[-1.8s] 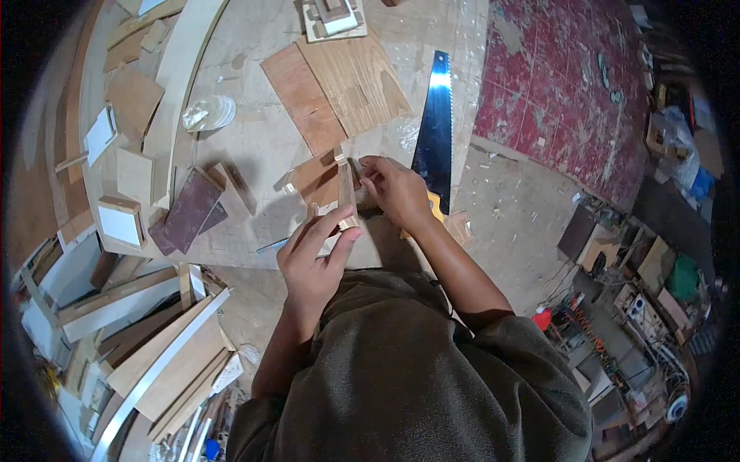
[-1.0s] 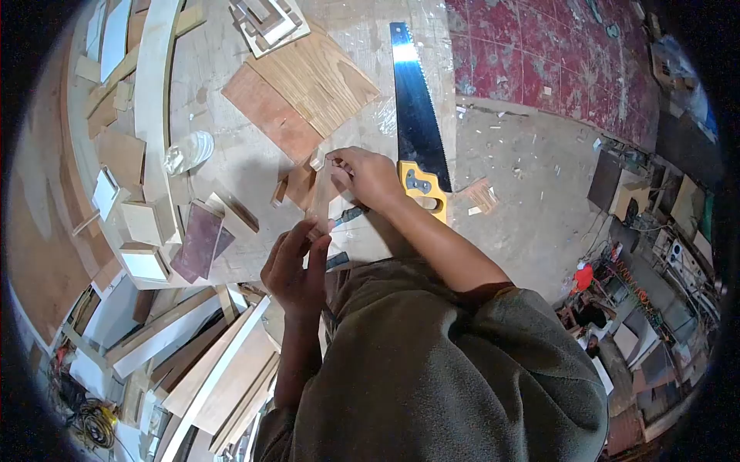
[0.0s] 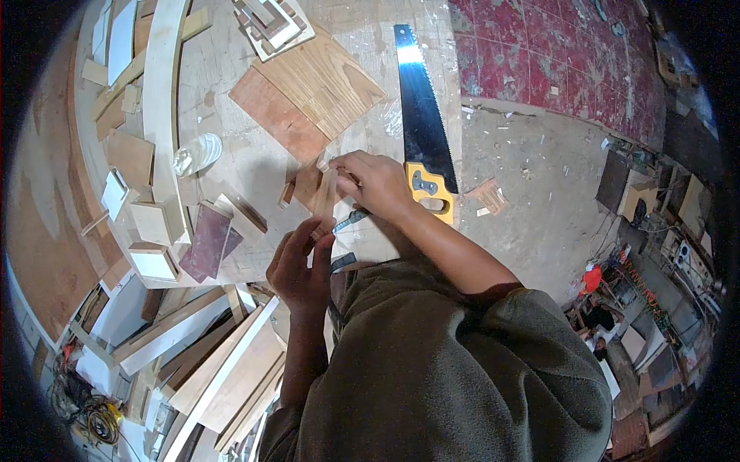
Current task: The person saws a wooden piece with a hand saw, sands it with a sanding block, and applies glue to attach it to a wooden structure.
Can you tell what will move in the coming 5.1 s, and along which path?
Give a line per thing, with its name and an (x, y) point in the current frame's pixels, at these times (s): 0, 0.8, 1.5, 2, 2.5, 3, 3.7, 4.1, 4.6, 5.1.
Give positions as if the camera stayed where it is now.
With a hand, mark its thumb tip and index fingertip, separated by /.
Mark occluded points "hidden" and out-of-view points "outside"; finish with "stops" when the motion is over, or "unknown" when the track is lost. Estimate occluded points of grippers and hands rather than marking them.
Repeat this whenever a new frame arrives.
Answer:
thin wooden strip: (326, 199) (325, 199) (326, 199) (325, 199) (326, 200) (332, 210) (430, 312) (463, 343) (454, 331) (414, 314)
left hand: (328, 233)/(314, 217) (328, 233)/(313, 216) (328, 232)/(313, 215) (329, 233)/(313, 216) (328, 233)/(313, 214) (330, 257)/(314, 239) (410, 328)/(411, 313) (460, 352)/(465, 338) (449, 340)/(451, 326) (402, 329)/(395, 318)
right hand: (342, 178)/(339, 166) (340, 177)/(338, 166) (339, 178)/(339, 167) (338, 178)/(337, 166) (339, 178)/(337, 166) (353, 185)/(352, 170) (460, 312)/(467, 292) (475, 340)/(481, 324) (461, 336)/(466, 314) (433, 238)/(435, 223)

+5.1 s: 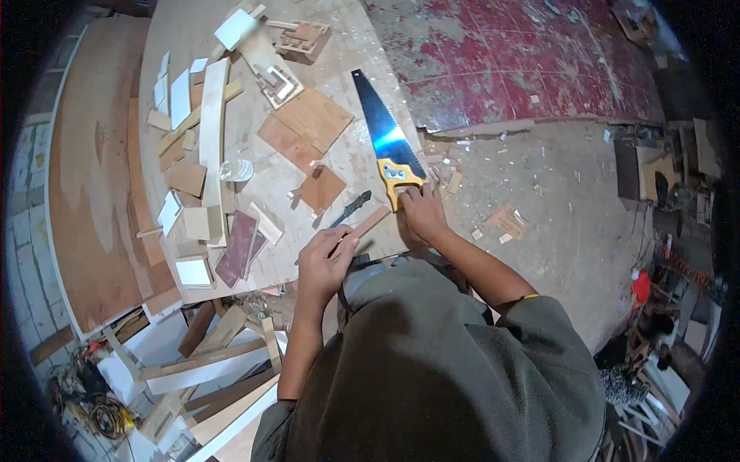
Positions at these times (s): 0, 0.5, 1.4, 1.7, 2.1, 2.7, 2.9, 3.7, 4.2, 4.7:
thin wooden strip: (362, 228) (374, 250) (418, 223) (421, 218) (429, 214) stops
hand saw with yellow handle: (388, 143) (399, 141) (504, 229) (474, 223) (467, 215) (457, 214) stops
left hand: (353, 241)/(347, 232) (364, 261)/(359, 250) (435, 219)/(433, 211) (445, 214)/(445, 207) (447, 210)/(445, 203) (442, 211)/(442, 203) (440, 212)/(441, 203) (439, 207)/(439, 201) (426, 182)/(417, 176) (420, 185)/(416, 177)
right hand: (405, 209)/(403, 196) (423, 196)/(427, 192) (516, 287)/(517, 285) (492, 276)/(497, 274) (485, 258)/(489, 260) (476, 258)/(482, 260) (470, 261)/(480, 263) stops

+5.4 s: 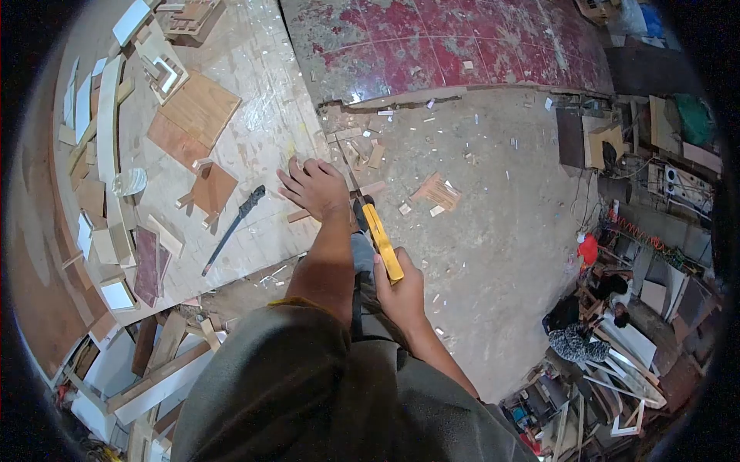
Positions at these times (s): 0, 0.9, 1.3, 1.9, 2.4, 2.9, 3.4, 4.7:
thin wooden strip: (338, 201) (337, 201) (331, 205) (337, 207) (359, 210) (453, 222) (497, 291) hidden
hand saw with yellow handle: (365, 206) (380, 244) (399, 236) (382, 237) (390, 255) (502, 330) (503, 399) (478, 363)
left hand: (320, 162)/(312, 163) (318, 161)/(309, 160) (337, 178)/(333, 173) (342, 183)/(342, 175) (353, 206)/(348, 201) (447, 229)/(450, 214) (487, 292)/(491, 277) (426, 207)/(412, 209)
right hand: (377, 258)/(387, 267) (395, 306)/(401, 315) (412, 289)/(415, 301) (399, 291)/(408, 301) (395, 299)/(399, 297) (467, 367)/(468, 359) (463, 420)/(466, 411) (448, 389)/(454, 375)

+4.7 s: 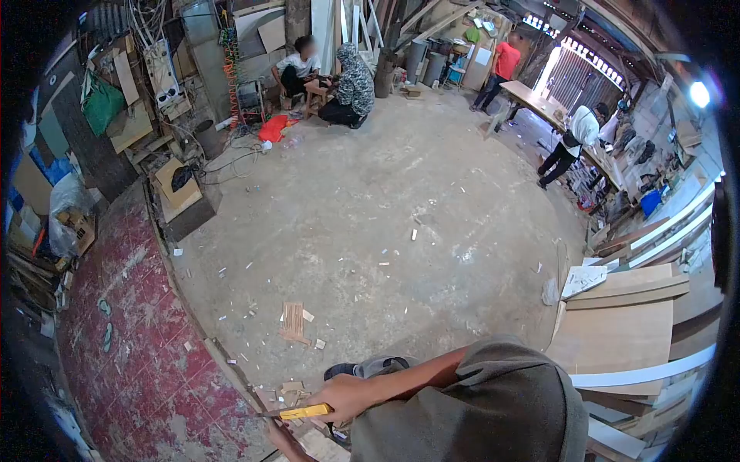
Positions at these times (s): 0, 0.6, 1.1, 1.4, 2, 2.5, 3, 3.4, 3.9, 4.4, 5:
thin wooden strip: hidden hidden hidden hidden (273, 379) (266, 403) (266, 420) (267, 434) (284, 458) (294, 454) (304, 457)
hand saw with yellow handle: (286, 413) (286, 403) (292, 396) (298, 391) (311, 386) (298, 408) (284, 427) (271, 439) (271, 447) (277, 444) (282, 444)
left hand: (263, 416)/(273, 415) (265, 406)/(274, 409) (267, 402)/(275, 405) (267, 396)/(276, 398) (273, 391)/(281, 392) (267, 410)/(272, 411) (269, 427)/(273, 425) (270, 441)/(273, 442) (279, 455)/(283, 459) (296, 453)/(292, 454) (292, 451)/(290, 450)
right hand: (320, 419)/(314, 411) (320, 409)/(311, 400) (327, 403)/(316, 394) (332, 400)/(324, 390) (344, 397)/(339, 388) (332, 417)/(326, 407) (319, 431)/(317, 422) (307, 439)/(309, 429) (296, 435)/(299, 430) (292, 427)/(298, 422) (294, 431)/(301, 423)

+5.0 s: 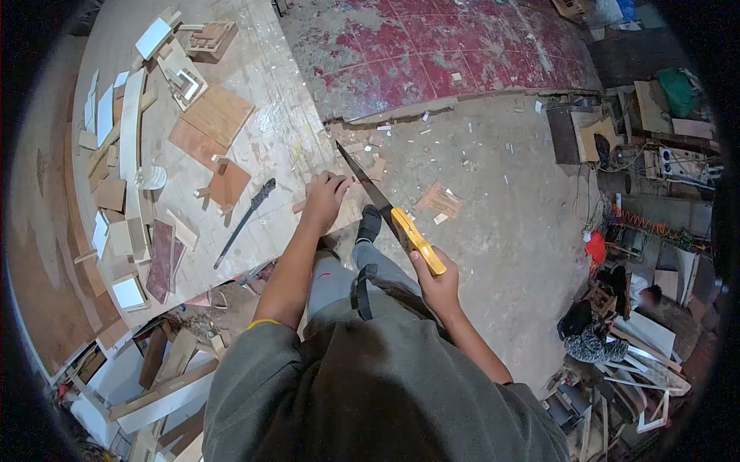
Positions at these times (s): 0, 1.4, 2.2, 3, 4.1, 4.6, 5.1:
hand saw with yellow handle: (391, 214) (381, 215) (374, 205) (377, 212) (380, 223) (423, 239) (365, 187)
left hand: (346, 184)/(345, 179) (332, 160)/(327, 149) (331, 160)/(328, 151) stops
right hand: (414, 254)/(418, 263) (401, 262)/(410, 271) (388, 254)/(397, 262) (390, 260)/(398, 266) (393, 273)/(400, 277) (438, 309)/(441, 313) (379, 231)/(382, 238)

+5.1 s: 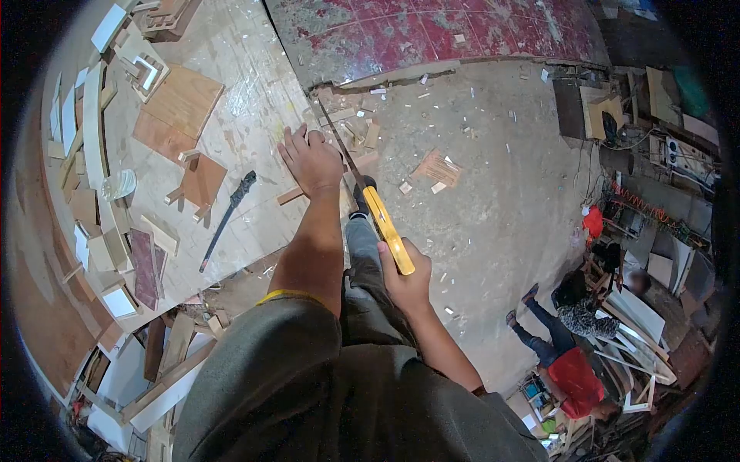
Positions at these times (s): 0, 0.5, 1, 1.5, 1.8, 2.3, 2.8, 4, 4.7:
hand saw with yellow handle: (364, 188) (362, 188) (366, 197) (367, 205) (365, 203) (359, 194) (369, 210) (378, 221) (364, 201)
right hand: (382, 245)/(386, 251) (380, 242)/(386, 253) (381, 253)/(390, 262) (384, 260)/(395, 273) (383, 259)/(395, 272) (376, 252)/(384, 260) (386, 270)/(395, 280) (396, 283)/(405, 293) (379, 264)/(388, 269)

